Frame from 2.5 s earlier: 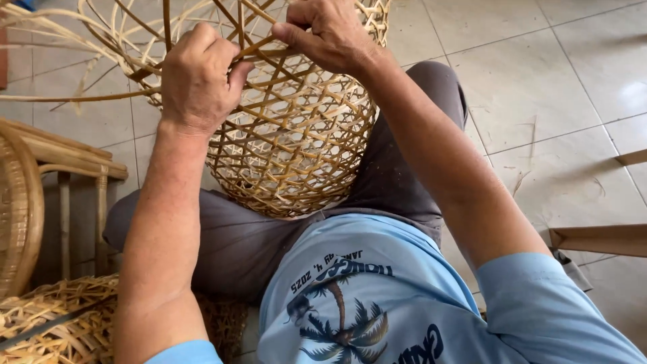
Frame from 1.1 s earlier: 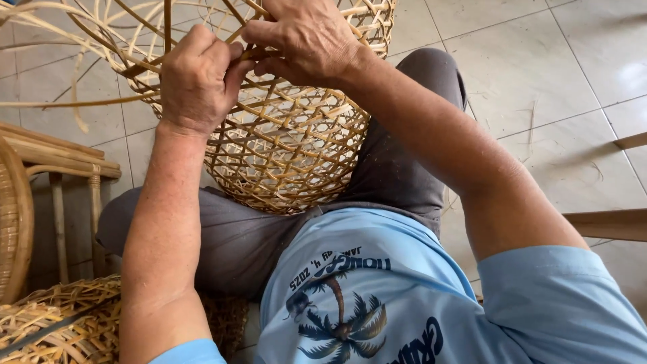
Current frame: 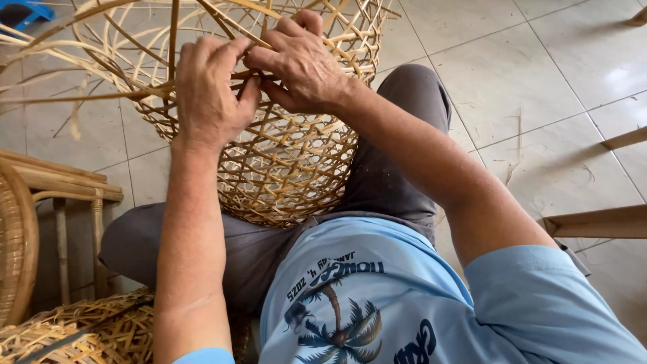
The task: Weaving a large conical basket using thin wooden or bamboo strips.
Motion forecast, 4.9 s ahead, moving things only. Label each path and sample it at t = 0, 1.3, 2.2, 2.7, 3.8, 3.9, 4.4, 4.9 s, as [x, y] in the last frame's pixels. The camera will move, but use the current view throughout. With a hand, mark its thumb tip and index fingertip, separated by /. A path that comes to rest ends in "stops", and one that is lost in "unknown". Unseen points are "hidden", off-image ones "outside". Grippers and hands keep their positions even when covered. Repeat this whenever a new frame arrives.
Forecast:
left hand: [248, 68]/[240, 32] [250, 72]/[242, 64] [253, 78]/[252, 72] [244, 76]/[249, 68] [256, 77]/[252, 77] [257, 78]/[251, 79] [256, 79]/[254, 82] [260, 77]/[257, 72]
right hand: [256, 76]/[245, 57] [300, 65]/[289, 43] [285, 65]/[291, 69] [305, 62]/[287, 56] [230, 28]/[238, 29] [232, 23]/[237, 31] [234, 16]/[239, 14] [223, 18]/[227, 20]

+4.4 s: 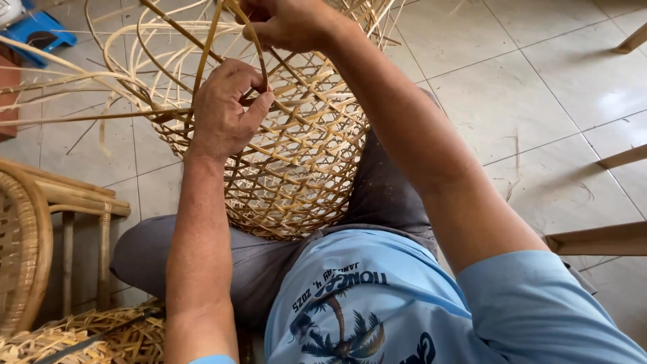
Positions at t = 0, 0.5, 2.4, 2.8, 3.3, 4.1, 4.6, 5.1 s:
left hand: [267, 93]/[265, 96] [271, 92]/[267, 86] [264, 88]/[257, 85] [270, 92]/[262, 85] [259, 83]/[255, 82] [261, 77]/[259, 78] [264, 76]/[257, 76] [258, 85]/[260, 87]
right hand: [246, 35]/[250, 33] [238, 37]/[242, 39] [213, 133]/[180, 107] [285, 66]/[288, 69] [286, 64]/[291, 72] [267, 75]/[276, 72] [268, 67]/[278, 68] [280, 75]/[282, 68]

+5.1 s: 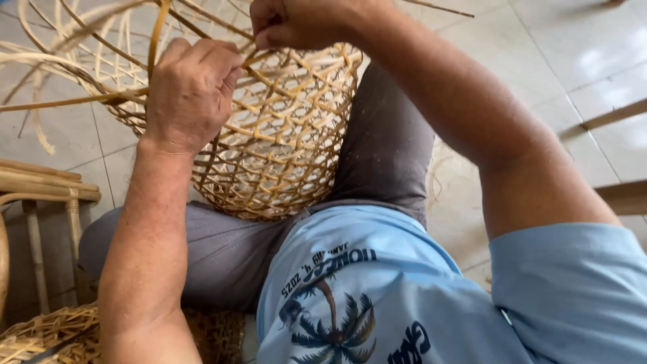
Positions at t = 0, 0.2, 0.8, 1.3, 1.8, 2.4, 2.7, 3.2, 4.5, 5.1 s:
left hand: [238, 62]/[240, 63] [238, 60]/[238, 62] [239, 57]/[236, 43] [233, 65]/[232, 49] [234, 65]/[241, 44] [231, 74]/[229, 64] [233, 69]/[226, 78] [236, 75]/[229, 87] [187, 63]/[200, 52] [191, 31]/[187, 30]
right hand: [263, 50]/[265, 42] [263, 48]/[263, 36] [261, 46]/[267, 46] [264, 40]/[240, 43] [260, 90]/[227, 28] [254, 81]/[252, 44] [248, 80]/[255, 52] [249, 82]/[259, 66] [243, 87]/[268, 77] [248, 77]/[273, 76]

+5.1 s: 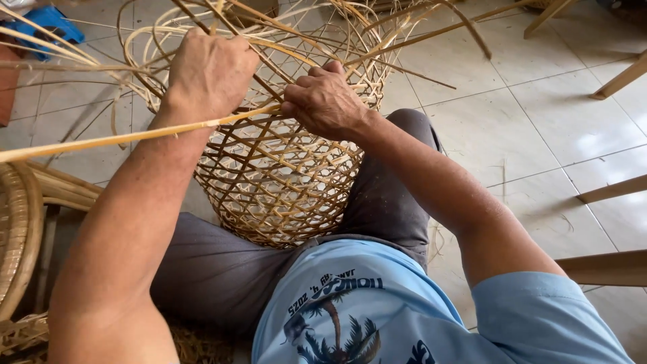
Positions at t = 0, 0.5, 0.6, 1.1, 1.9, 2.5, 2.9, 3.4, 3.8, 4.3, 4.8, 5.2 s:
left hand: [232, 68]/[228, 67] [249, 90]/[243, 103] [245, 98]/[242, 111] [279, 172]/[272, 138] [250, 217]/[238, 188] [207, 98]/[205, 109] [266, 124]/[260, 129] [254, 57]/[239, 69] [265, 116]/[252, 103] [281, 112]/[267, 107] [272, 106]/[259, 101] [271, 110]/[260, 105]
right hand: [277, 109]/[298, 110] [278, 119]/[298, 110] [278, 119]/[295, 109] [275, 120]/[294, 114] [269, 101]/[296, 105] [277, 85]/[291, 103] [293, 99]/[284, 107] [266, 96]/[295, 111] [268, 101]/[293, 114] [287, 105]/[309, 106] [295, 102]/[286, 94] [279, 109]/[275, 83]

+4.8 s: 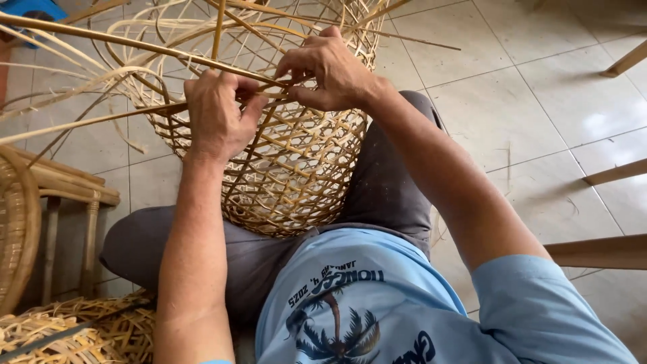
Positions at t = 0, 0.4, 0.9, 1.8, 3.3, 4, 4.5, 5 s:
large woven bamboo basket: [273, 126] [274, 126] [267, 132] [272, 132] [287, 122] [287, 122] [281, 120] [288, 118]
left hand: [268, 92]/[255, 87] [267, 97]/[256, 91] [271, 95]/[259, 101] [275, 78]/[279, 77] [263, 68]/[245, 97] [229, 77]/[242, 91] [216, 99]/[230, 101] [215, 116]/[235, 147]
right hand: [292, 88]/[282, 80] [275, 94]/[270, 67] [265, 93]/[280, 88] [260, 92]/[279, 95] [260, 113]/[276, 110] [266, 113]/[276, 106] [255, 107]/[277, 103] [260, 91]/[279, 92]

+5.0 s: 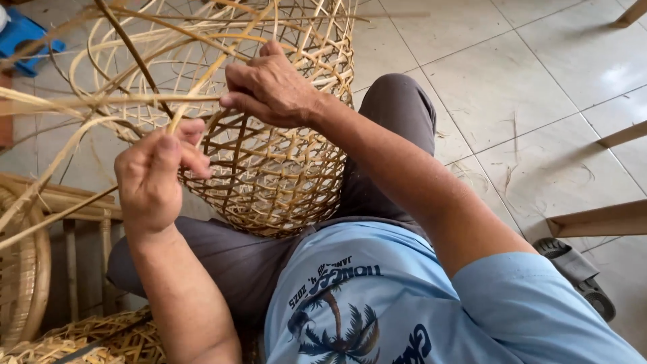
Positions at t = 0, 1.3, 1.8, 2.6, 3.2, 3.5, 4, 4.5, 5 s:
left hand: [170, 138]/[199, 165] [77, 233]/[74, 190] [220, 32]/outside [222, 85]/[220, 71] [208, 54]/[206, 67] [215, 76]/[210, 51] [241, 99]/[216, 69] [257, 120]/[212, 75] [254, 111]/[222, 86]
right hand: [219, 103]/[244, 100] [219, 66]/[246, 67] [222, 58]/[239, 73] [218, 72]/[247, 83] [220, 57]/[239, 71] [214, 61]/[239, 78] [275, 26]/[276, 12] [233, 144]/[244, 86] [228, 121]/[260, 99]

